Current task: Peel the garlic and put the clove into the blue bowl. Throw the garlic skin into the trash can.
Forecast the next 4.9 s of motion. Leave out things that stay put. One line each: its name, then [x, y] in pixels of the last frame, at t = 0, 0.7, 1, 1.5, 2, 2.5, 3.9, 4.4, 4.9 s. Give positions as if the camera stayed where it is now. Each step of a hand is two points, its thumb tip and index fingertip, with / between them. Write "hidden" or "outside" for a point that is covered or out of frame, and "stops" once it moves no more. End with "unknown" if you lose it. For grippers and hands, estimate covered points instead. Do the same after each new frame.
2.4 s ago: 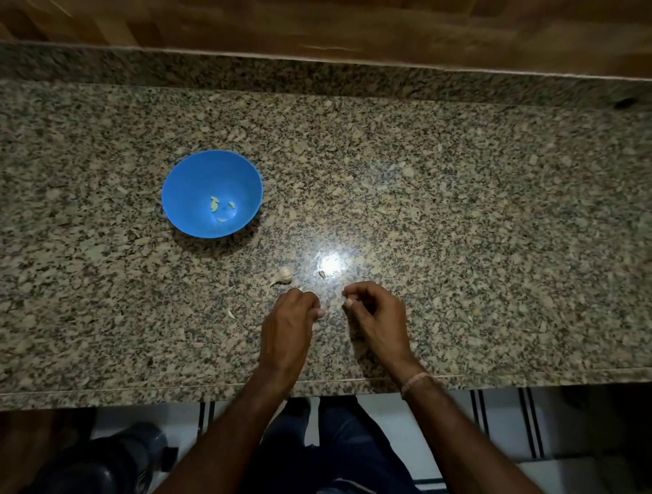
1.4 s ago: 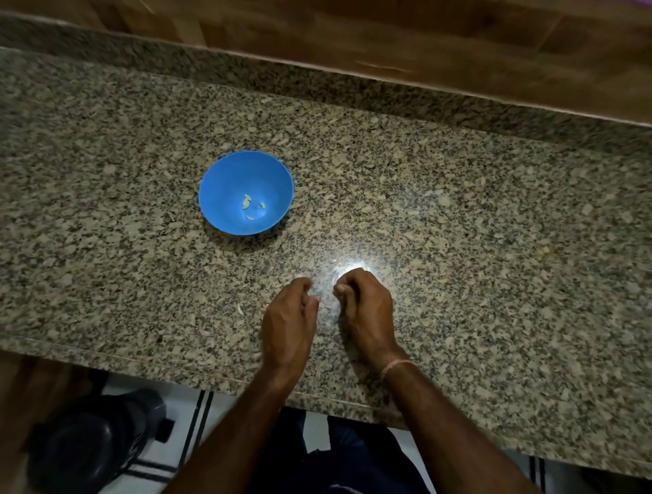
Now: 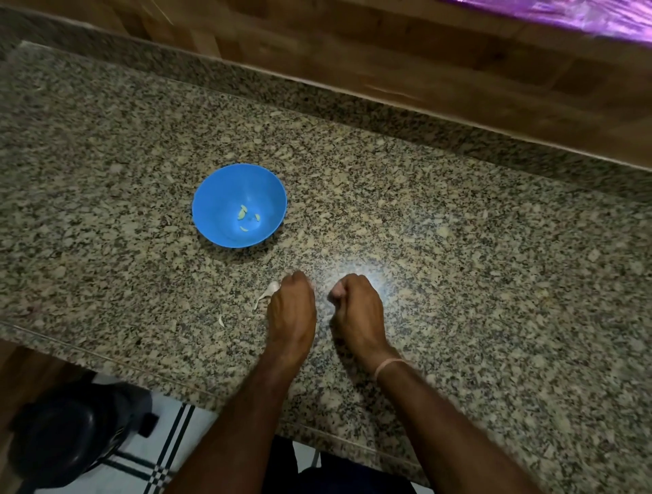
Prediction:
garlic skin scraps: [333, 296] [21, 432] outside outside hidden hidden hidden hidden hidden
left hand: [303, 280]/[305, 285] outside outside outside [34, 446]/[37, 453] outside [218, 289]/[223, 284] [260, 282]/[262, 265] [278, 298]/[288, 286]
right hand: [344, 296]/[338, 299] [21, 425]/[14, 455] outside outside [45, 434]/[38, 439] outside [291, 293]/[289, 274] [292, 300]/[294, 277] [286, 302]/[291, 284]

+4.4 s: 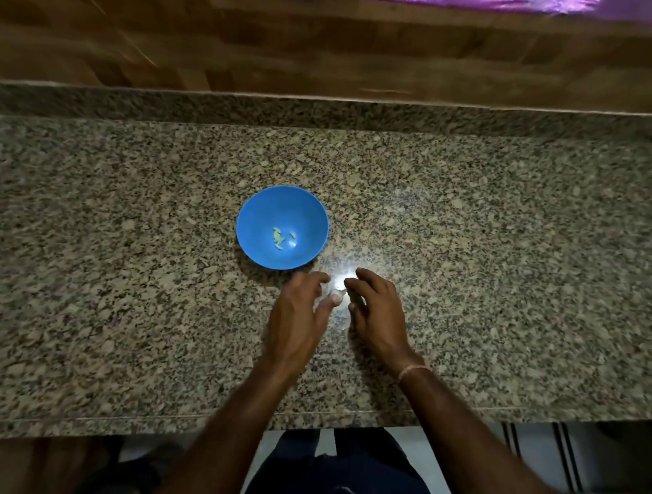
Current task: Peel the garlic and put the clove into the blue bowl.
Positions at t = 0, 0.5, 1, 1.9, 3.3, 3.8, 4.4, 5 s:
garlic bulb with stem: [335, 295] [347, 298] [361, 301] [375, 317] [334, 308] stops
small garlic clove: hidden hidden hidden hidden [374, 351] [373, 340] stops
left hand: [334, 292]/[328, 276] [353, 302]/[353, 289] [371, 308]/[367, 291] [383, 323]/[378, 308] [369, 353]/[368, 349] [368, 334]/[372, 342] [362, 332]/[363, 339] [358, 334]/[367, 335]
right hand: [354, 301]/[349, 280] [364, 303]/[363, 285] [383, 308]/[383, 298] [392, 316]/[389, 316] [383, 345]/[388, 350] [378, 345]/[375, 348] [372, 343]/[370, 350] [380, 338]/[377, 344]

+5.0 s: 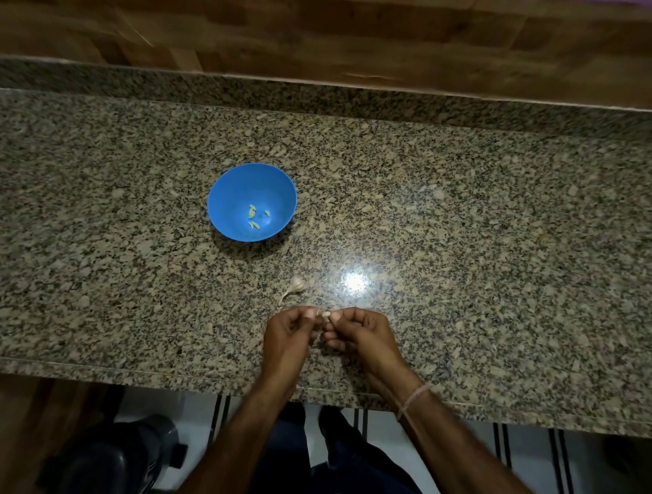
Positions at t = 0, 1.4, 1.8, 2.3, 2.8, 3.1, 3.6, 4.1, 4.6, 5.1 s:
small garlic clove: [324, 315] [323, 314] [315, 318] [315, 311] [307, 305] [314, 312] [317, 314] [275, 313] [235, 312] [235, 312]
garlic skin scraps: hidden hidden hidden hidden [328, 310] [330, 310] [332, 310] [335, 310] [353, 318] [350, 291]
left hand: [313, 310]/[321, 313] [312, 317]/[318, 313] [306, 316]/[306, 307] [310, 315]/[310, 307] [306, 301]/[299, 295] [309, 309]/[303, 304] [313, 307]/[311, 311] [270, 316]/[263, 302] [332, 323]/[330, 309] [316, 314]/[325, 313]
right hand: [331, 315]/[328, 321] [324, 316]/[320, 328] [318, 321]/[311, 332] [322, 310]/[324, 320] [332, 310]/[328, 305] [321, 312]/[321, 312] [321, 310]/[320, 319] [343, 313]/[338, 304] [358, 325]/[356, 310] [357, 298]/[352, 283]

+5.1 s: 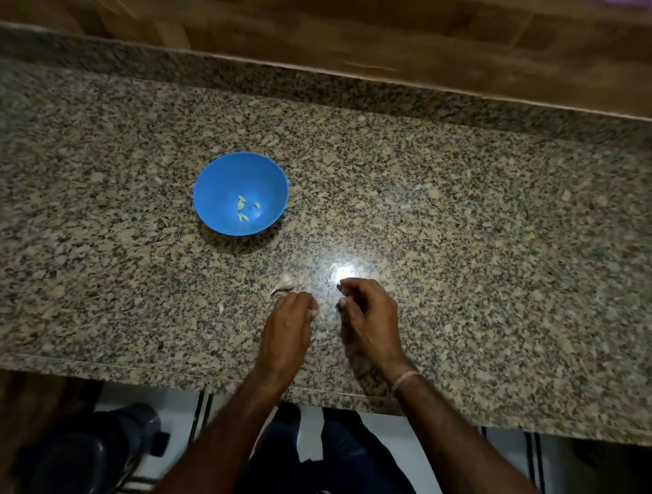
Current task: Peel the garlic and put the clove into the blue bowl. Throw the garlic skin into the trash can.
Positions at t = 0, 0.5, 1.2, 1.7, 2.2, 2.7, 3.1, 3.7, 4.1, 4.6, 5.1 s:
garlic skin scraps: [340, 290] [326, 285] [332, 286] [298, 293] [305, 306] [288, 308] [283, 310] [102, 426] outside outside [46, 481]
left hand: [305, 312]/[314, 312] [290, 310]/[293, 296] [300, 313]/[311, 309] [279, 322]/[283, 327] [275, 328]/[280, 330] [263, 333]/[266, 335] [253, 335]/[254, 337] [68, 465]/[61, 477] outside outside [41, 486]/[56, 483]
right hand: [347, 297]/[343, 282] [330, 281]/[329, 285] [335, 283]/[332, 286] [304, 308]/[296, 293] [316, 318]/[304, 305] [304, 320]/[291, 307] [288, 314]/[285, 315] [105, 426]/[92, 454] outside outside [33, 479]/[45, 482]

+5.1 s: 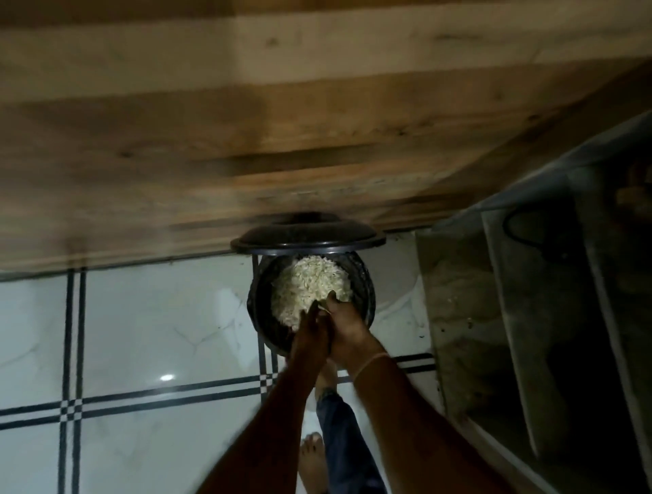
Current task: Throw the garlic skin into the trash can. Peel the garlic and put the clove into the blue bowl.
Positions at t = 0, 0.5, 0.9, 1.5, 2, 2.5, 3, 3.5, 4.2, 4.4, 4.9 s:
left hand: [319, 309]/[311, 308] outside/[446, 415] unknown
right hand: [327, 296]/[315, 300] outside unknown

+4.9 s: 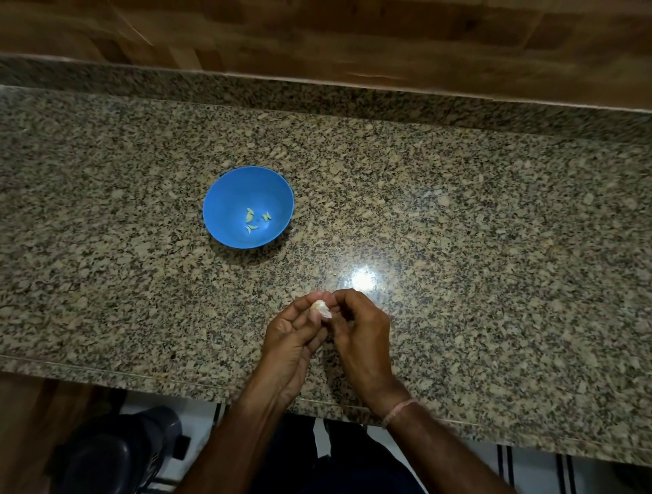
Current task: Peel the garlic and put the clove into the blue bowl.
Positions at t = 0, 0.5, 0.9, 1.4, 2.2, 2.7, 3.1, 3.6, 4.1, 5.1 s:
garlic bulb with stem: [321, 309] [315, 303] [295, 290] stops
small garlic clove: hidden hidden [328, 325] [314, 329] [313, 335] [317, 338] [317, 342] [312, 347] [311, 341] [310, 340]
left hand: [321, 313]/[321, 296] [315, 305]/[314, 294] [304, 297]/[302, 281] [310, 331]/[313, 325] [312, 331]/[309, 345] [307, 347]/[308, 353] [314, 338]/[316, 344] [307, 346]/[302, 335] [310, 340]/[308, 335] [305, 335]/[303, 344]
right hand: [327, 303]/[326, 304] [322, 305]/[322, 306] [330, 324]/[329, 326] [317, 333]/[321, 334] [319, 337]/[315, 331] [322, 340]/[321, 344] [320, 344]/[321, 345] [320, 339]/[322, 347] [318, 337]/[323, 347] [313, 341]/[313, 352]

